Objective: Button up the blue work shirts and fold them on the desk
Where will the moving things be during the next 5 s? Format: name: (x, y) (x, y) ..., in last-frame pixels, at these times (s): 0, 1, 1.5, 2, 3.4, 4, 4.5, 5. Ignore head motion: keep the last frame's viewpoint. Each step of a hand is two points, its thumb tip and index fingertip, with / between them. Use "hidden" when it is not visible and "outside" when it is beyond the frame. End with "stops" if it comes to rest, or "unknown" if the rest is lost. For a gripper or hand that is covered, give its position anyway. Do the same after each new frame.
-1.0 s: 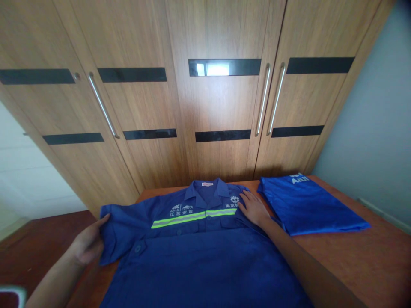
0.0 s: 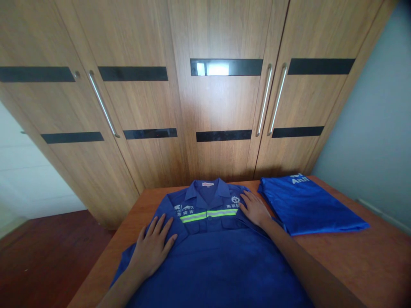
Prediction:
blue work shirt with reflective stripe: (209, 252) (209, 252) (209, 252) (210, 241) (208, 253) (212, 276) (211, 288) (212, 285)
left hand: (175, 237)/(172, 220) (181, 211)/(179, 199) (200, 194)/(198, 185) (196, 185)/(195, 185) (178, 207)/(181, 206) (166, 300)/(180, 294) unknown
right hand: (240, 204)/(241, 195) (238, 205)/(236, 197) (217, 200)/(216, 190) (221, 186)/(221, 180) (239, 201)/(244, 201) (267, 284)/(256, 282) (279, 301)/(267, 300) (277, 306)/(250, 294)

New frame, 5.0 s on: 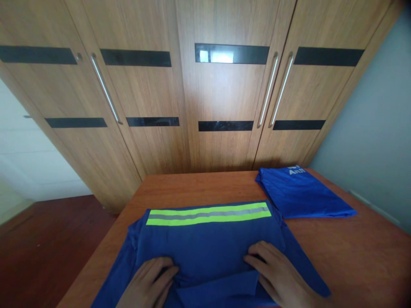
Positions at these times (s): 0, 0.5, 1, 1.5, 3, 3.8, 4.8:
blue work shirt with reflective stripe: (209, 254) (208, 244) (207, 239) (207, 239) (207, 239) (204, 237) (207, 244)
left hand: (168, 278)/(181, 268) (167, 251)/(178, 249) (196, 276)/(207, 265) (175, 277)/(201, 265) (176, 230)/(173, 210) (226, 258)/(229, 228) (211, 205)/(209, 196)
right hand: (265, 273)/(242, 262) (255, 255)/(237, 248) (234, 273)/(224, 261) (240, 284)/(225, 267) (239, 217)/(241, 201) (282, 222)/(272, 224) (268, 212)/(263, 206)

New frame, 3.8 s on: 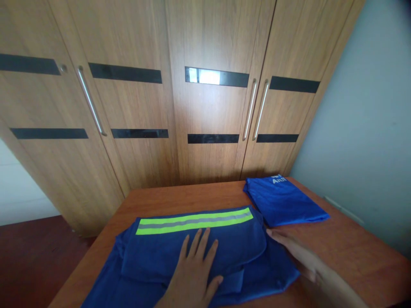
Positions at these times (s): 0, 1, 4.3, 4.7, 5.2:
blue work shirt with reflective stripe: (194, 255) (197, 263) (170, 266) (172, 264) (172, 262)
left hand: (217, 276)/(220, 243) (201, 219)/(199, 210) (130, 263)/(143, 253) (152, 243)/(153, 237) (151, 243)/(149, 232)
right hand: (269, 231)/(261, 234) (255, 223)/(251, 217) (235, 287)/(207, 260) (237, 287)/(207, 262) (203, 289)/(204, 249)

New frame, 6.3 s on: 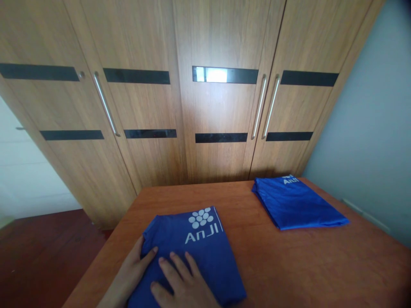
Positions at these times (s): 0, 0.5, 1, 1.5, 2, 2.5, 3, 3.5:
blue work shirt with reflective stripe: (186, 259) (185, 259) (186, 259) (190, 256) (245, 236) (295, 201) (293, 203) (295, 205)
left hand: (159, 243)/(156, 232) (154, 244)/(146, 240) (156, 246)/(166, 250) (168, 242)/(170, 240) (219, 221)/(219, 215) unknown
right hand: outside/(150, 289) (216, 240)/(213, 228) (222, 231)/(226, 222) (220, 246)/(227, 221) (271, 222)/(274, 204) (317, 189)/(319, 177) (315, 199)/(314, 190) (297, 204)/(297, 197)

